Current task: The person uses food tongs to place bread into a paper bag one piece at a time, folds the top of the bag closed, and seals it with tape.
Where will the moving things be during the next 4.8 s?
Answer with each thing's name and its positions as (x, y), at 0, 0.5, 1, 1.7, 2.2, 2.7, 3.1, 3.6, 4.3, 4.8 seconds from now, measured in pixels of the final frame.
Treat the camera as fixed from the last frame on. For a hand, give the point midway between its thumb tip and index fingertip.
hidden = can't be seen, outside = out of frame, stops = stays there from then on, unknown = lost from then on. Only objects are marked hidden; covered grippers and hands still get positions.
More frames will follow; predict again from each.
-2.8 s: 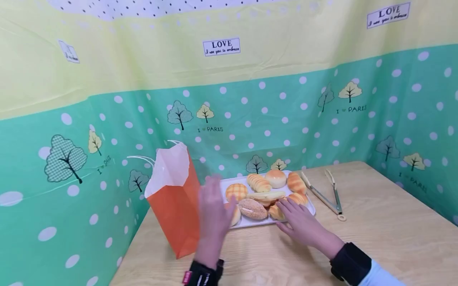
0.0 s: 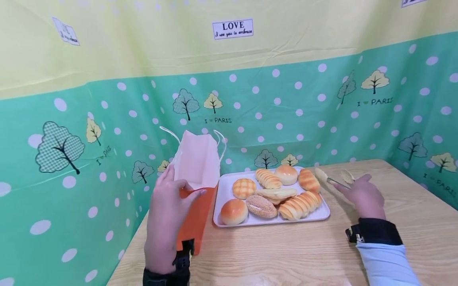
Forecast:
orange paper bag: (195, 191) (195, 192) (198, 192) (202, 189) (204, 188) stops
food tongs: (341, 183) (315, 190) (306, 188) (297, 159) (278, 138) (264, 141) (246, 154) (244, 158) (243, 167) (250, 167)
flat oval marbled bread: (277, 193) (277, 193) (276, 193) (265, 155) (241, 124) (221, 124) (206, 142) (205, 149) (207, 162) (213, 160)
left hand: (194, 195) (194, 195) (197, 196) (201, 193) (201, 191) (202, 190) (207, 184) (207, 183) (204, 183) (197, 182)
right hand: (351, 183) (320, 193) (311, 190) (309, 163) (292, 144) (279, 151) (259, 159) (257, 163) (256, 170) (263, 170)

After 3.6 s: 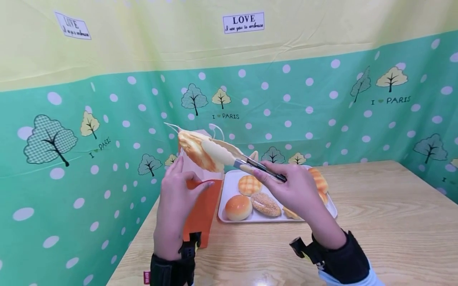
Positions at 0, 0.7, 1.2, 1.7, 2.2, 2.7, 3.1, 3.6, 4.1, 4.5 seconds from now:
orange paper bag: (201, 189) (199, 190) (200, 186) (202, 186) (205, 188) (200, 184) (200, 184) (203, 184) stops
food tongs: (243, 161) (242, 171) (249, 171) (244, 174) (244, 175) (261, 161) (316, 146) (335, 177) (332, 180) (331, 164)
flat oval marbled bread: (200, 151) (201, 165) (207, 163) (207, 167) (210, 171) hidden hidden hidden hidden hidden
short striped croissant bread: (318, 181) (318, 181) (318, 181) (318, 181) (318, 181) (318, 181) (318, 181) (318, 181) (315, 175) (310, 154)
left hand: (202, 185) (199, 185) (193, 183) (192, 184) (195, 186) (192, 186) (194, 185) (200, 187) (203, 189) (203, 189)
right hand: (254, 169) (252, 176) (260, 177) (254, 182) (253, 183) (276, 167) (331, 153) (349, 177) (343, 190) (345, 171)

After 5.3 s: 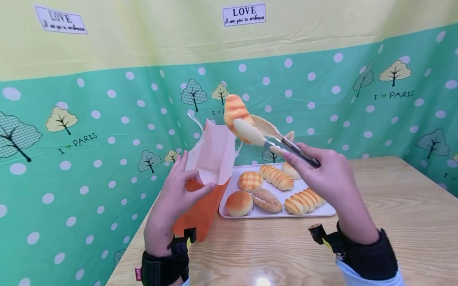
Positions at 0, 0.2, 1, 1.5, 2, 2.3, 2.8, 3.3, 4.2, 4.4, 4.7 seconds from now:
food tongs: (272, 141) (260, 148) (246, 158) (243, 167) (245, 168) (246, 167) (247, 168) (247, 167) (289, 138) (305, 145) (311, 175)
short striped croissant bread: (238, 117) (226, 124) (212, 135) (213, 151) (216, 151) (216, 151) (217, 151) (218, 153) hidden hidden hidden
left hand: (203, 188) (203, 189) (200, 187) (199, 186) (196, 180) (196, 182) (199, 185) stops
right hand: (289, 149) (277, 155) (258, 165) (254, 172) (255, 172) (256, 172) (258, 173) (257, 172) (304, 146) (317, 149) (322, 183)

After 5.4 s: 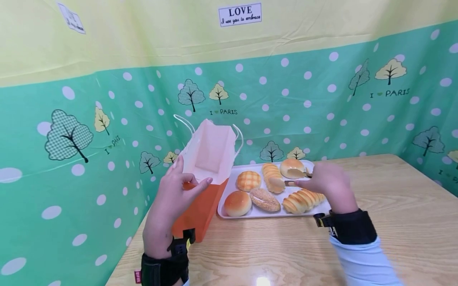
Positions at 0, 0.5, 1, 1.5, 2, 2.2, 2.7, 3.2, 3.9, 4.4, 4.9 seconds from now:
food tongs: (295, 179) (289, 182) (292, 169) (294, 146) (267, 144) (250, 149) (241, 160) (246, 154) (244, 164) (243, 162) (255, 158)
ridged spiral bread roll: (273, 178) (273, 179) (272, 163) (264, 129) (231, 116) (211, 123) (204, 137) (212, 132) (216, 158) hidden hidden
right hand: (302, 188) (293, 188) (304, 178) (310, 151) (284, 150) (265, 157) (254, 164) (260, 160) (254, 168) (251, 169) (264, 161)

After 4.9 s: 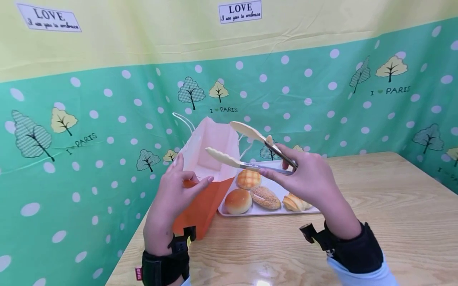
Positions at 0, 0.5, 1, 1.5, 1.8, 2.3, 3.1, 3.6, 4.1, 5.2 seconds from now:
food tongs: (255, 156) (295, 142) (293, 182) (284, 194) (285, 194) (286, 165) (279, 141) (259, 149) (245, 163) (254, 155)
oval sesame bread: (266, 198) (266, 198) (266, 198) (266, 198) (265, 197) (262, 156) (251, 116) (226, 124) (212, 146) hidden
right hand: (265, 159) (308, 148) (300, 186) (290, 200) (290, 197) (296, 168) (293, 146) (274, 154) (258, 167) (266, 164)

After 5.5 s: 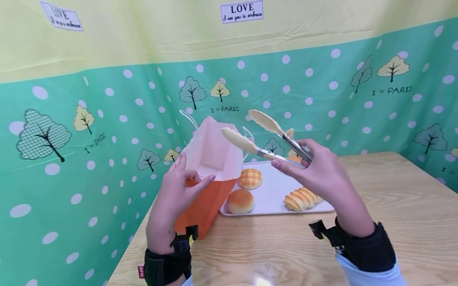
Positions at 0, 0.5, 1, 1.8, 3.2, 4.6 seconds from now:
food tongs: (270, 144) (312, 143) (313, 170) (310, 168) (265, 147) (249, 156)
round pale-sided bun: (294, 161) (294, 161) (294, 161) (288, 161) (223, 121) (222, 165)
right hand: (284, 153) (321, 153) (318, 182) (316, 179) (276, 157) (261, 171)

